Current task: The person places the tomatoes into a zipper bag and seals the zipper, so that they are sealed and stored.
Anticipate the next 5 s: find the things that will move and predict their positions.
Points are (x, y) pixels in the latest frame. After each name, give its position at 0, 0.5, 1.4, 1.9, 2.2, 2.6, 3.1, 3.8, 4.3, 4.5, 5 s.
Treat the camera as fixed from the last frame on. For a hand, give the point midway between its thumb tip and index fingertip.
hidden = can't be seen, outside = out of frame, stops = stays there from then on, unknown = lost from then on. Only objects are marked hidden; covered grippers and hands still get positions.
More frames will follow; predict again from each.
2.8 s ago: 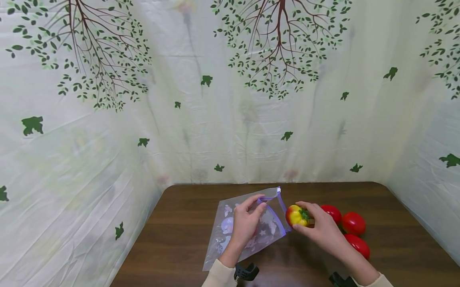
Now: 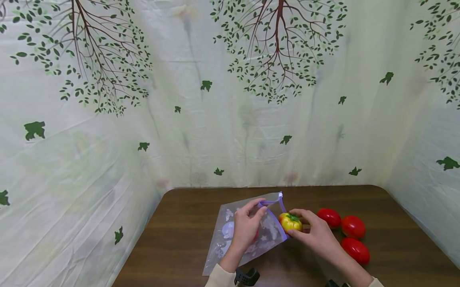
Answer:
red and yellow tomato: (290, 223) (268, 230) stops
right hand: (282, 222) (282, 224) (283, 222) (288, 219) (291, 216) (297, 214) (310, 217) (328, 225) (335, 235) (338, 239) (337, 246)

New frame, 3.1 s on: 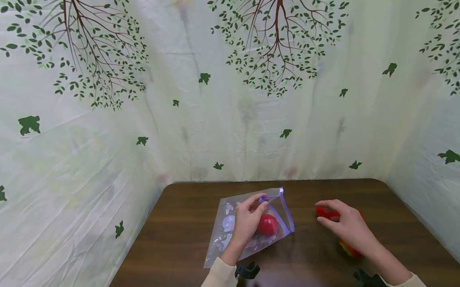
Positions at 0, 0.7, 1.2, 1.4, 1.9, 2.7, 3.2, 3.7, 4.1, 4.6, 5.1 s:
red and yellow tomato: (351, 248) (351, 248) (351, 248) (351, 248) (350, 243) (348, 244) (345, 241) (342, 237) (340, 231) (333, 224) (323, 215)
right hand: (309, 211) (327, 219) (334, 229) (337, 233) (336, 240) (335, 243) (333, 240) (330, 235) (329, 229) (324, 222) (314, 212)

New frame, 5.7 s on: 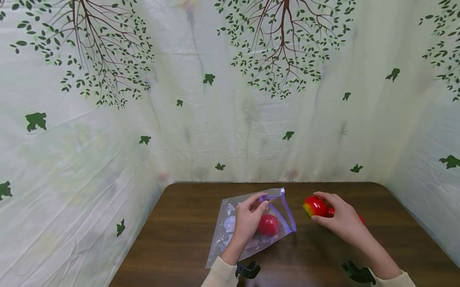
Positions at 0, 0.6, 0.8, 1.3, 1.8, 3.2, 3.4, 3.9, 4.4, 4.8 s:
red and yellow tomato: (316, 207) (306, 205) (305, 205) (302, 208) (299, 210) (289, 221) (289, 222) (288, 221) stops
left hand: (261, 198) (259, 198) (260, 198) (260, 198) (261, 198) (264, 200) (264, 201) (266, 202) (267, 203) (270, 204)
right hand: (305, 205) (297, 203) (295, 204) (292, 207) (290, 209) (283, 217) (282, 219) stops

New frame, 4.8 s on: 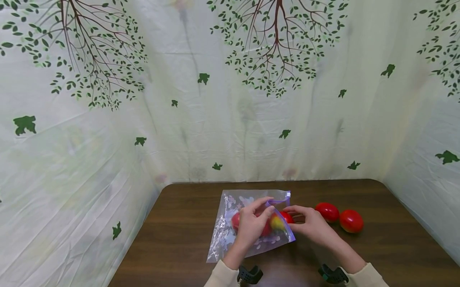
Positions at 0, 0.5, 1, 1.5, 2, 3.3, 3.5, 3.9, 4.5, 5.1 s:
red and yellow tomato: (282, 221) (279, 222) (278, 223) (280, 224) (276, 222) (255, 240) stops
red and yellow tomato: (239, 221) (240, 219) (239, 217) (239, 217) (238, 217) (231, 216) stops
left hand: (267, 204) (270, 205) (272, 206) (275, 207) (269, 203) (261, 198) stops
right hand: (276, 217) (275, 219) (273, 218) (273, 217) (271, 217) (271, 221) (274, 219) (279, 215) (289, 206) (298, 199)

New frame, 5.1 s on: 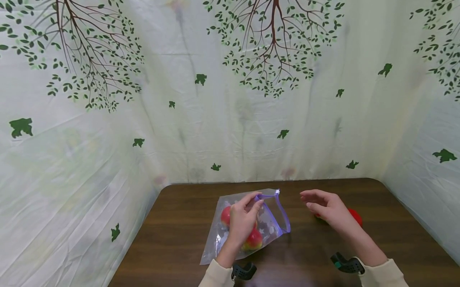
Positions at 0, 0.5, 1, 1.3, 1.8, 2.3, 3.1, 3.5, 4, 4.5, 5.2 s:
red and yellow tomato: (323, 214) (323, 214) (323, 214) (323, 214) (323, 214) (323, 214) (324, 211) (324, 210) (323, 210) (323, 208) (324, 205)
right hand: (296, 199) (301, 197) (306, 196) (308, 197) (312, 198) (314, 201) (314, 206) (314, 209) (314, 210) (314, 208) (314, 205)

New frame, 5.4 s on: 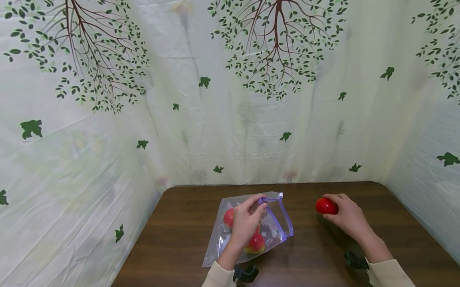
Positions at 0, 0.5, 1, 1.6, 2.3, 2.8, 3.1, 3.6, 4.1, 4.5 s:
red and yellow tomato: (327, 206) (327, 205) (326, 205) (325, 203) (324, 202) (322, 201) (320, 201) (315, 202) (309, 204) (304, 206)
right hand: (317, 207) (317, 205) (316, 204) (315, 203) (313, 202) (311, 201) (310, 201) (304, 202) (298, 204) (293, 206)

